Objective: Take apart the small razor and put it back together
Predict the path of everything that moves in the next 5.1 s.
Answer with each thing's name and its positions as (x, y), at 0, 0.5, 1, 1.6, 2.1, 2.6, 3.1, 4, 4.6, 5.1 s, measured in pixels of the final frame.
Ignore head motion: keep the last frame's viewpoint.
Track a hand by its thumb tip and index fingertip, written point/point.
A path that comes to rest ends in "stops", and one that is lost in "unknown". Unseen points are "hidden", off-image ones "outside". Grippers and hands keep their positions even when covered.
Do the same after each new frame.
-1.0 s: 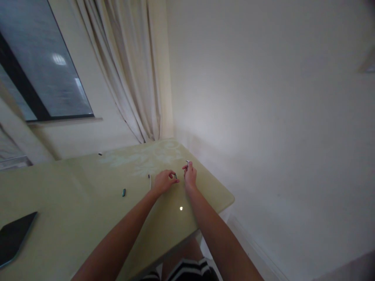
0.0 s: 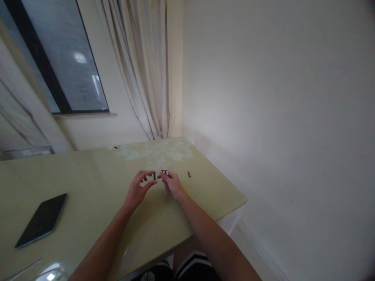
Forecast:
silver and black razor handle: (167, 175) (171, 176) (166, 183) stops
small razor blade cartridge: (154, 176) (157, 179) (157, 184) (154, 177) (155, 178) stops
left hand: (155, 179)/(154, 172) (157, 176)/(159, 180) (159, 180)/(159, 188) (154, 182)/(156, 172) (156, 184)/(158, 174) stops
right hand: (160, 171)/(160, 177) (161, 177)/(162, 181) (159, 185)/(159, 183) (163, 178)/(157, 181) (162, 179)/(156, 185) stops

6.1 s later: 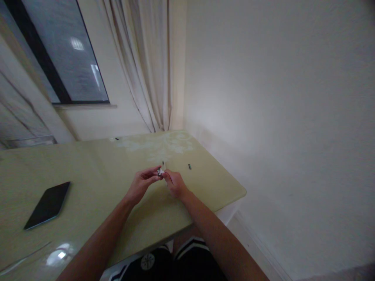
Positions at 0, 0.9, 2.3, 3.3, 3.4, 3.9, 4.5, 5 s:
silver and black razor handle: (165, 175) (164, 178) (165, 178) (199, 163) (199, 163) (198, 165) (199, 168) (199, 168)
small razor blade cartridge: (190, 166) (190, 166) (190, 166) (190, 166) (190, 166) (188, 166) (158, 173) (159, 172)
small razor blade cartridge: (159, 172) (157, 172) (159, 174) (195, 159) stops
white toothbrush with dark bristles: (164, 166) (164, 166) (164, 166) (164, 166) (173, 171) (210, 153) (183, 157) (168, 167)
left hand: (160, 177)/(161, 167) (157, 177)/(159, 167) (158, 180)/(162, 170) (170, 175)/(162, 180) (173, 174)/(166, 178) (191, 167)/(189, 164) (163, 174)/(156, 170) (163, 175)/(158, 168)
right hand: (162, 173)/(160, 180) (163, 173)/(164, 183) (160, 178)/(160, 185) (195, 161)/(194, 163) (195, 163)/(196, 167) (202, 153)/(197, 160) (176, 159)/(176, 167) (162, 171)/(164, 174)

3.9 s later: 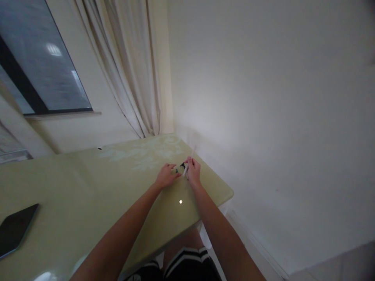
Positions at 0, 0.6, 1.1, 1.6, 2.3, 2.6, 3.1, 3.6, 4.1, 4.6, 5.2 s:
small razor blade cartridge: (176, 171) (142, 182) (143, 181) (147, 182) (136, 177) (131, 178) (130, 178) stops
white toothbrush with dark bristles: (190, 158) (161, 165) (147, 177) (149, 174) (139, 179) (138, 179) (139, 178) (135, 181) (132, 184) (132, 184) (136, 182)
left hand: (180, 172)/(178, 168) (148, 183)/(141, 179) (148, 183)/(144, 177) (147, 184)/(146, 182) (139, 179)/(140, 171) (136, 179)/(136, 171) (133, 180)/(134, 171) stops
right hand: (189, 156)/(185, 164) (162, 165)/(163, 173) (148, 179)/(150, 182) (150, 179)/(154, 181) (150, 175)/(148, 178) (152, 179)/(144, 169) (151, 181)/(144, 170) (148, 184)/(140, 172) (142, 188)/(139, 174) stops

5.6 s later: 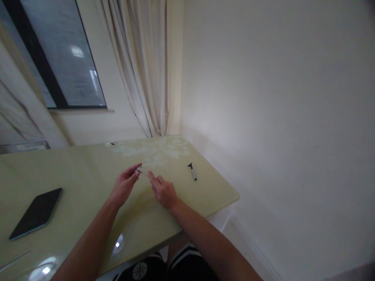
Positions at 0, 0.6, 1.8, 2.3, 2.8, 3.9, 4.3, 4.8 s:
silver and black razor handle: (193, 173) (193, 173) (193, 173) (193, 173) (193, 173) (192, 172) (156, 172) (148, 182)
small razor blade cartridge: (138, 169) (142, 172) (140, 171) (141, 170) (181, 170) (160, 173) (135, 181) (134, 182)
small razor blade cartridge: (190, 165) (190, 165) (190, 165) (190, 165) (190, 165) (188, 164) (154, 167) (146, 172)
white toothbrush with dark bristles: (148, 176) (153, 176) (153, 175) (178, 157) (206, 167) (202, 173) stops
left hand: (141, 173)/(142, 165) (143, 174)/(144, 168) (140, 174)/(141, 167) (141, 173)/(142, 169) (181, 174)/(180, 169) (161, 175)/(160, 173) (135, 184)/(135, 181) (136, 184)/(134, 181)
right hand: (152, 183)/(149, 171) (153, 182)/(151, 170) (154, 183)/(150, 170) (175, 164)/(173, 158) (201, 171)/(200, 169) (192, 175)/(194, 174) (156, 179)/(159, 176) (180, 169)/(184, 168)

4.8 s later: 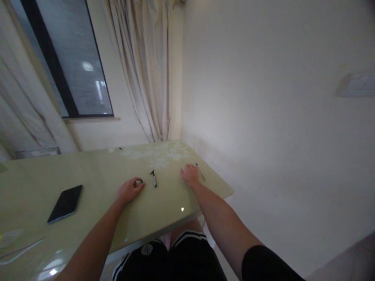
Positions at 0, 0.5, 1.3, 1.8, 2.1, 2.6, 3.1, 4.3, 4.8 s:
silver and black razor handle: (154, 180) (154, 180) (154, 180) (154, 180) (154, 180) (154, 180) (154, 180) (168, 171) (166, 175)
small razor blade cartridge: (152, 172) (152, 172) (152, 172) (152, 172) (152, 172) (152, 172) (152, 172) (164, 164) (159, 171)
white toothbrush with dark bristles: (201, 172) (199, 169) (166, 173) (164, 172) (166, 170) (166, 171) (165, 175) (162, 173) (162, 173)
left hand: (143, 182)/(141, 181) (143, 183)/(140, 181) (142, 183)/(139, 181) (141, 184)/(137, 184) (140, 185)/(135, 187) (141, 184)/(136, 184) (145, 174)/(144, 179) (162, 170)/(161, 171) (160, 175)/(161, 169)
right hand: (181, 169)/(185, 169) (200, 171)/(199, 167) (165, 177)/(165, 176) (159, 182)/(161, 179) (160, 183)/(160, 179) (163, 181)/(162, 175) (163, 178)/(163, 174) (164, 167)/(164, 173) (163, 173)/(164, 179)

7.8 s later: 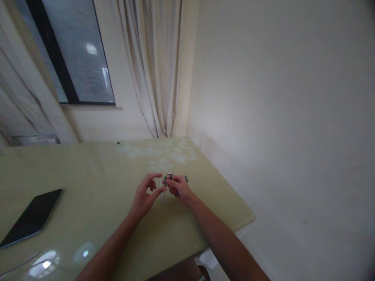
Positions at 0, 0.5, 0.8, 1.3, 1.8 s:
left hand: (165, 185)/(161, 177) (165, 183)/(165, 186) (164, 184)/(164, 188) (163, 184)/(165, 189) (163, 183)/(164, 180)

